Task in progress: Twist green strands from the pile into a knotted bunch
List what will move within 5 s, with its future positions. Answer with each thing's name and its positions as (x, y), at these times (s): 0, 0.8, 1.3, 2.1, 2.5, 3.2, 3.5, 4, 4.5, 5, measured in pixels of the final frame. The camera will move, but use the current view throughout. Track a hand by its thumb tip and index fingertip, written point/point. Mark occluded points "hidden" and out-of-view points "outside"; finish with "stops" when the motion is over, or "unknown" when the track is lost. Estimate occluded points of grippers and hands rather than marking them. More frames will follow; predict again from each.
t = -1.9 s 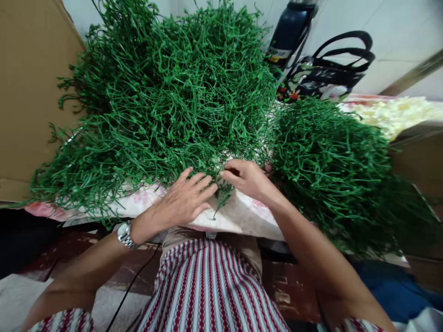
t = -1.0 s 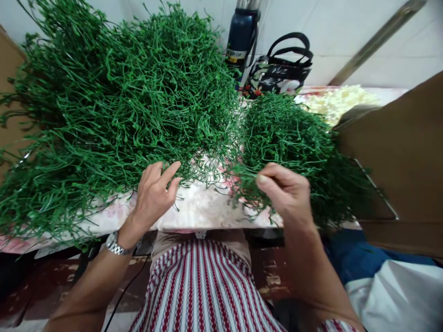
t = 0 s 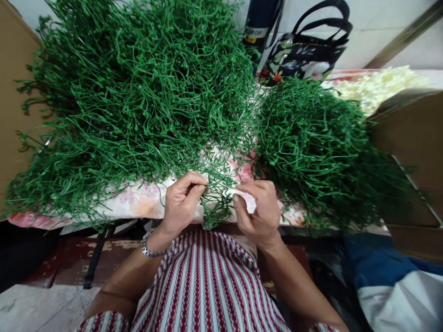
small bunch of green strands: (217, 198) (219, 204) (214, 206) (213, 211) (209, 216) (210, 219) (209, 219) (210, 222) (212, 222) (213, 219)
left hand: (205, 185)/(207, 186) (214, 203)/(218, 201) (207, 203)/(221, 182) (214, 205)/(221, 200) (213, 202)/(210, 205) (214, 205)/(218, 208) (215, 203)/(218, 208) (217, 205)/(220, 209) (213, 207)/(217, 213) (209, 206)/(214, 213)
right hand: (235, 196)/(234, 184) (225, 198)/(221, 194) (222, 202)/(219, 198) (224, 207)/(221, 199) (226, 208)/(222, 198) (236, 197)/(230, 193) (213, 212)/(213, 197) (218, 208)/(217, 202) (225, 211)/(221, 210) (225, 212)/(224, 211)

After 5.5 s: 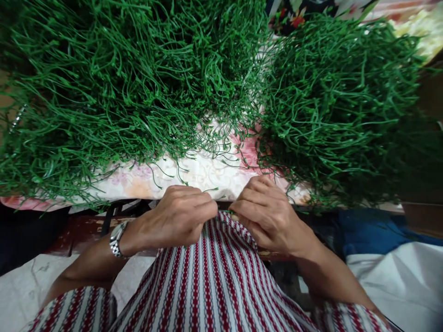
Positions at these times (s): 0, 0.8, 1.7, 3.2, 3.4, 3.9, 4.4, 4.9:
small bunch of green strands: (220, 211) (205, 198) (213, 220) (195, 196) (195, 193) (200, 199) (205, 201) (211, 202)
left hand: (197, 208)/(202, 221) (217, 174)/(217, 175) (211, 210)/(202, 220) (208, 151)/(201, 155) (210, 148)/(203, 152) (212, 167)/(212, 162) (207, 180)/(207, 184) (205, 199)/(207, 208)
right hand: (232, 213)/(231, 211) (214, 188)/(218, 170) (224, 223)/(238, 225) unknown

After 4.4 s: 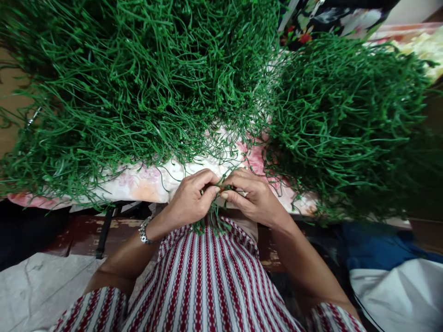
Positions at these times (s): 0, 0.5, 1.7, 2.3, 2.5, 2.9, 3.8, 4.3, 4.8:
small bunch of green strands: (213, 208) (220, 209) (221, 232) (220, 208) (213, 207) (208, 211) (198, 194) (204, 199) (212, 190)
left hand: (215, 187)/(215, 191) (213, 206)/(215, 216) (212, 229)/(206, 244) (221, 198)/(217, 205) (216, 190)/(212, 196) (216, 198)/(206, 204) (218, 168)/(215, 172) (219, 172)/(215, 175) (214, 184)/(212, 187)
right hand: (222, 193)/(223, 193) (229, 216)/(236, 221) (245, 240)/(263, 249) (224, 208)/(234, 211) (222, 193)/(233, 202) (223, 203)/(233, 211) (243, 172)/(230, 174) (214, 184)/(216, 180) (222, 184)/(218, 178)

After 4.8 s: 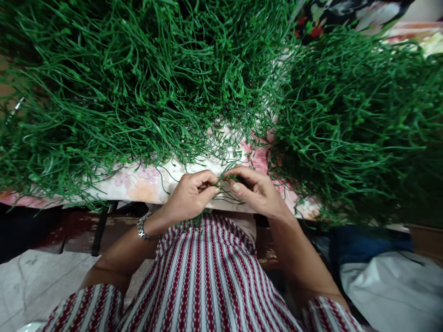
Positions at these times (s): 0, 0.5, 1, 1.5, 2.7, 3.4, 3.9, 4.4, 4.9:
small bunch of green strands: (215, 194) (219, 193) (216, 201) (222, 199) (208, 205) (221, 197) (223, 211) (209, 205) (209, 205)
left hand: (217, 188)/(214, 190) (217, 189)/(219, 192) (220, 195)/(219, 194) (217, 194)/(211, 204) (219, 190)/(214, 198) (216, 192)/(213, 201) (224, 210)/(209, 218) (222, 180)/(217, 189) (222, 165)/(218, 171)
right hand: (226, 189)/(221, 181) (222, 193)/(220, 190) (225, 195)/(224, 193) (225, 197)/(223, 196) (223, 191)/(223, 192) (220, 196)/(221, 193) (225, 214)/(233, 219) (226, 190)/(225, 194) (219, 186)/(220, 183)

